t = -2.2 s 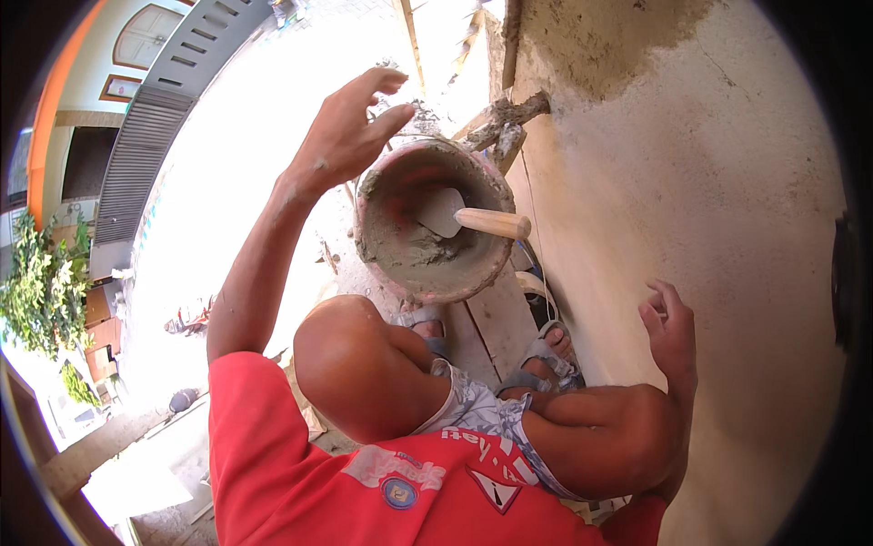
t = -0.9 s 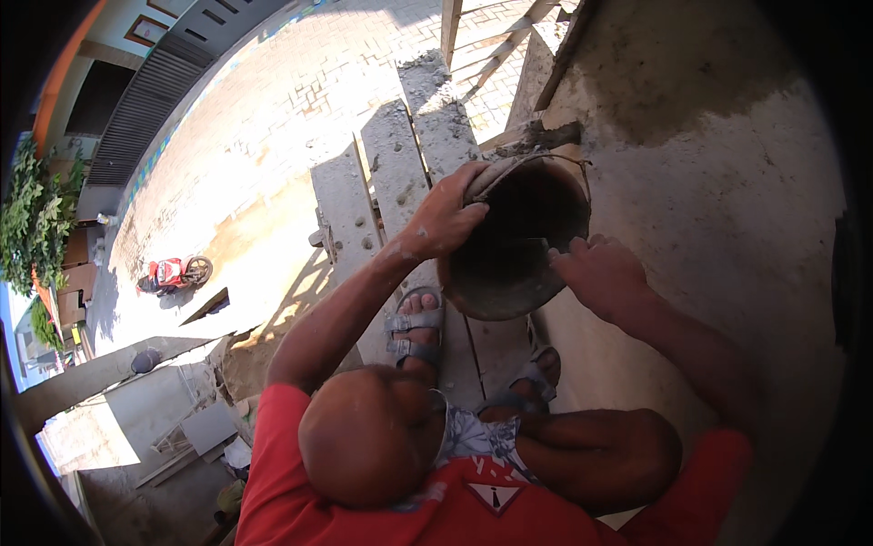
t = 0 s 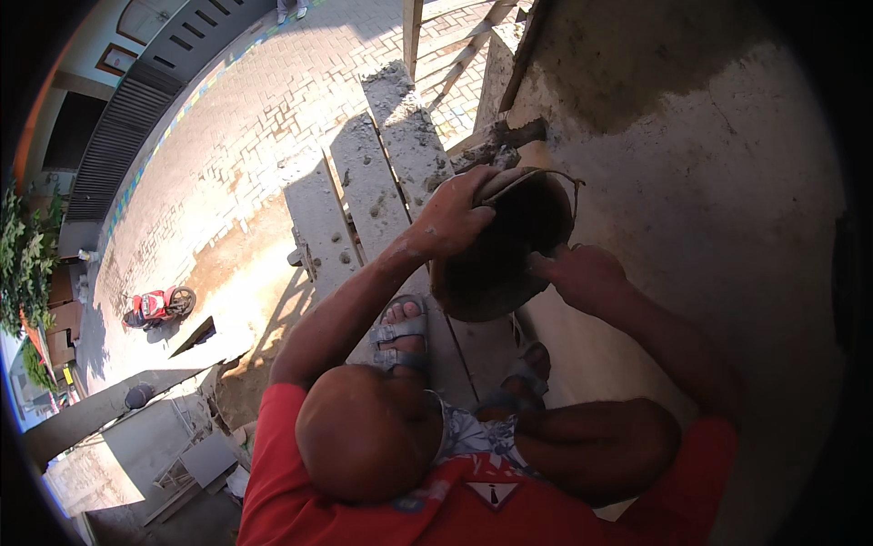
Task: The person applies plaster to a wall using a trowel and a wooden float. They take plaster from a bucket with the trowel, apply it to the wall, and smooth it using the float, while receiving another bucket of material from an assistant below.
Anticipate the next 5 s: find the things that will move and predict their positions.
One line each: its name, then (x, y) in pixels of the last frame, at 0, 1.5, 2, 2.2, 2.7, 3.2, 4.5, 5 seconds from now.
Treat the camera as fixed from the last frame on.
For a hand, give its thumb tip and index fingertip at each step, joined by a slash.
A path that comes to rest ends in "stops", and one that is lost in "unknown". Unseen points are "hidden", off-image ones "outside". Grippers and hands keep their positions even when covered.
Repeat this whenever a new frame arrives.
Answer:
mortar-coated plastic bucket: (502, 243) (511, 243) (482, 231) (472, 228) (479, 235) (476, 228) (488, 231) (486, 232)
pointed trowel with wooden handle: (533, 259) (545, 233) (512, 271) (501, 272) (515, 259) (527, 266) (523, 277) (520, 257)
left hand: (489, 213)/(499, 176) (502, 222)/(506, 184) (447, 219)/(448, 185) (434, 216)/(437, 185) (448, 216)/(453, 183) (445, 208)/(446, 178) (464, 200)/(470, 173) (467, 200)/(474, 174)
right hand: (566, 274)/(544, 258) (558, 262)/(555, 245) (524, 292)/(514, 281) (519, 293)/(507, 269) (535, 282)/(524, 261) (556, 285)/(542, 265) (544, 290)/(538, 274) (543, 279)/(540, 262)

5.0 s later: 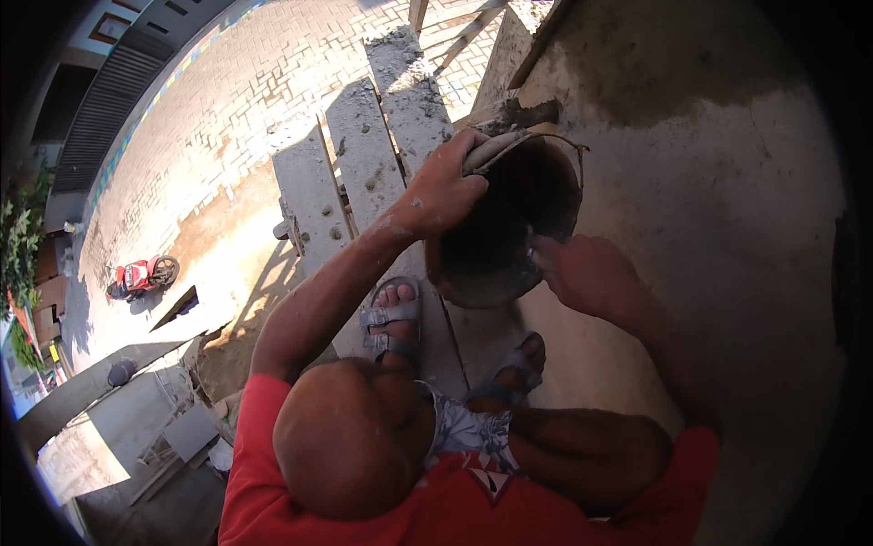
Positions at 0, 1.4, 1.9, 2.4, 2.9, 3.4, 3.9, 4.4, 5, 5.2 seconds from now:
mortar-coated plastic bucket: (505, 221) (516, 227) (515, 228) (513, 223) (531, 234) (532, 233) (525, 228) (526, 249) (512, 213) (498, 205)
pointed trowel with wooden handle: (532, 248) (541, 252) (561, 256) (582, 224) (590, 240) (597, 254) (608, 267) (561, 282) (540, 288) (548, 278)
left hand: (481, 182)/(490, 154) (502, 187)/(511, 158) (506, 187)/(513, 157) (500, 183)/(505, 157) (541, 192)/(543, 163) (540, 192)/(545, 166) (534, 183)/(537, 161) (553, 215)/(562, 193) (496, 169)/(496, 145) (456, 169)/(461, 140)
right hand: (552, 273)/(550, 254) (556, 263)/(556, 251) (577, 278)/(577, 265) (597, 258)/(603, 238) (605, 270)/(603, 262) (621, 278)/(611, 260) (625, 298)/(622, 280) (567, 299)/(568, 284) (550, 313)/(550, 298) (561, 307)/(564, 292)

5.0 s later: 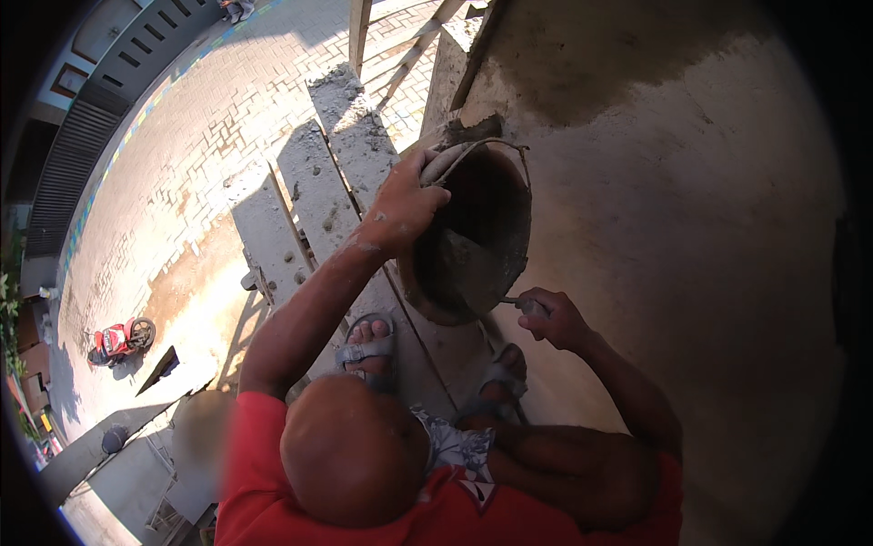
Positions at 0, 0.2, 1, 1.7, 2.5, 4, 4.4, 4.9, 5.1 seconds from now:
mortar-coated plastic bucket: (467, 232) (452, 227) (378, 227) (367, 226) (362, 222) (366, 227) (361, 229) stops
pointed trowel with wooden handle: (507, 299) (513, 288) (594, 301) (681, 198) (652, 151) (550, 175) (590, 174) (564, 151) (582, 157)
left hand: (445, 193)/(442, 169) (406, 199)/(408, 170) (314, 239)/(309, 206) (304, 238)/(299, 207) (300, 236)/(298, 203) (299, 235)/(296, 204) (294, 241)/(289, 209) stops
right hand: (521, 321)/(519, 307) (531, 314)/(532, 299) (680, 338)/(663, 247) (693, 230)/(679, 224) (633, 182)/(635, 168) (540, 193)/(543, 186) (569, 195)/(571, 190) (552, 167)/(555, 170) (572, 175)/(572, 164)

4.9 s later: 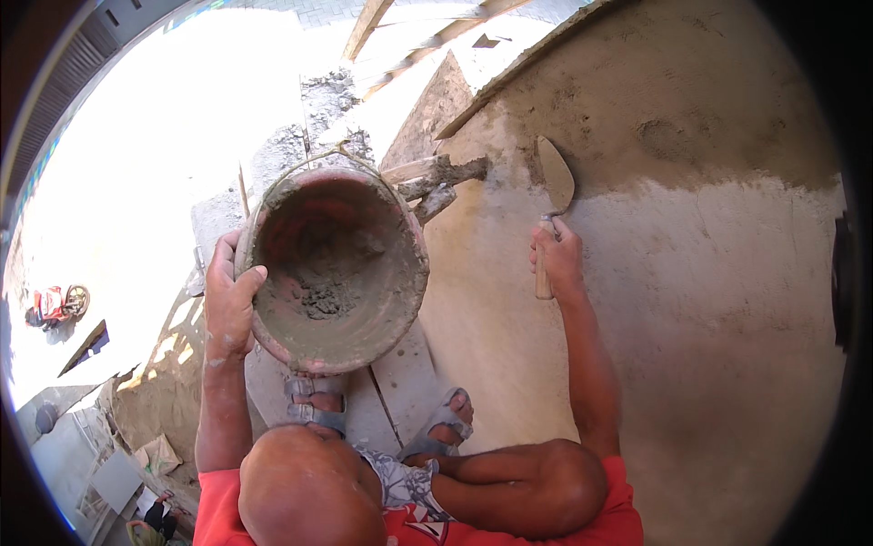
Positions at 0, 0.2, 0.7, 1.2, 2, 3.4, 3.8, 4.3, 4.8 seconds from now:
mortar-coated plastic bucket: (336, 269) (331, 269) (339, 267) (342, 273) (354, 274) (356, 276) (353, 276) (351, 274) (329, 272)
pointed trowel with wooden handle: (551, 216) (568, 227) (563, 261) (524, 226) (535, 219) (588, 241) (702, 244) (527, 282) (325, 272)
left hand: (259, 271)/(258, 231) (256, 275)/(253, 235) (261, 265)/(260, 226) (267, 270)/(263, 230) (277, 273)/(272, 231) (277, 280)/(272, 239) (275, 276)/(273, 237) (277, 271)/(275, 230) (249, 278)/(245, 239)
right hand: (536, 230)/(537, 233) (556, 243)/(556, 230) (555, 275)/(550, 266) (520, 235)/(512, 231) (521, 231)/(522, 231) (575, 254)/(568, 245) (689, 255)/(673, 229) (519, 309)/(510, 294) (402, 357)/(391, 319)

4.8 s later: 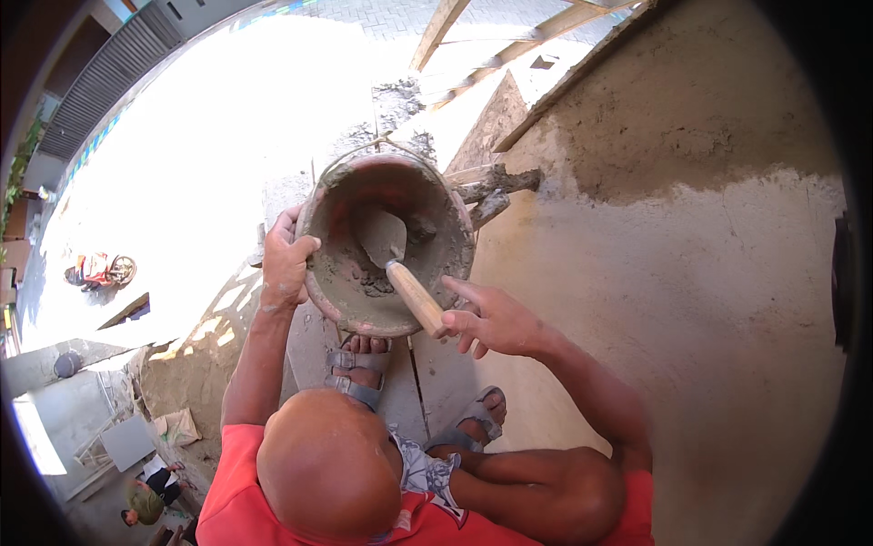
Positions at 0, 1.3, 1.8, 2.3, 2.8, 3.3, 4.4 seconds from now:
mortar-coated plastic bucket: (387, 244) (354, 219) stops
long wooden plastering float: hidden hidden (635, 440) (726, 341) (728, 252) (695, 281) (719, 256)
left hand: (312, 242)/(313, 209) (308, 156)/(287, 128) (206, 190)/(188, 179) (256, 271)/(246, 271) (288, 288)/(266, 277) stops
right hand: (446, 322)/(439, 293) (485, 486)/(492, 476) (553, 496)/(561, 489) (667, 381)/(714, 365) (679, 296)/(722, 286) (660, 327)/(699, 304) (685, 304)/(724, 272)

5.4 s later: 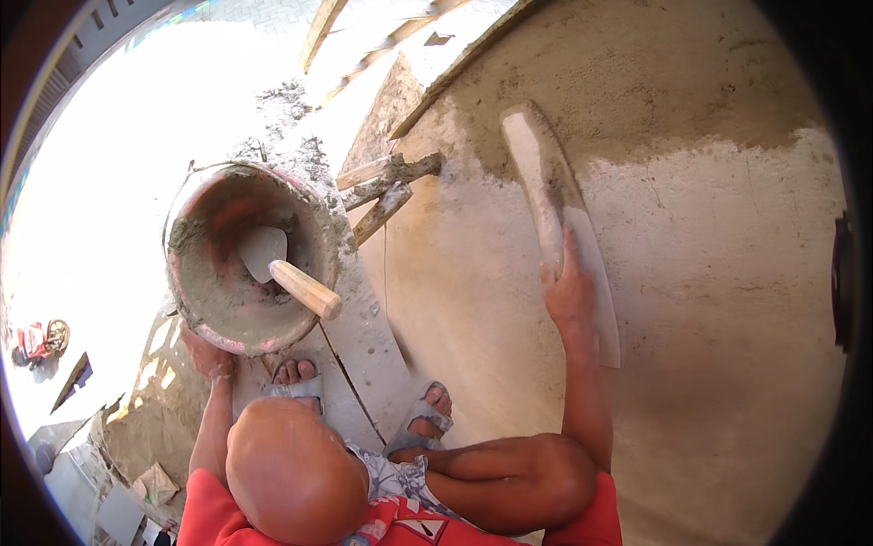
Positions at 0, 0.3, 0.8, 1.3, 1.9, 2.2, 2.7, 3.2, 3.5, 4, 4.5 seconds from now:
long wooden plastering float: (557, 228) (546, 271) (502, 252) (546, 246) (495, 232) (559, 177) (598, 199) (624, 208) (605, 177) hidden (763, 165)
right hand: (544, 268)/(569, 227) (532, 311)/(556, 275) (488, 285)/(512, 255) (526, 300)/(549, 272) (481, 268)/(496, 237) (530, 226)/(562, 198) (564, 249)/(600, 227) (585, 271)/(622, 247) (566, 235)/(605, 207) unknown

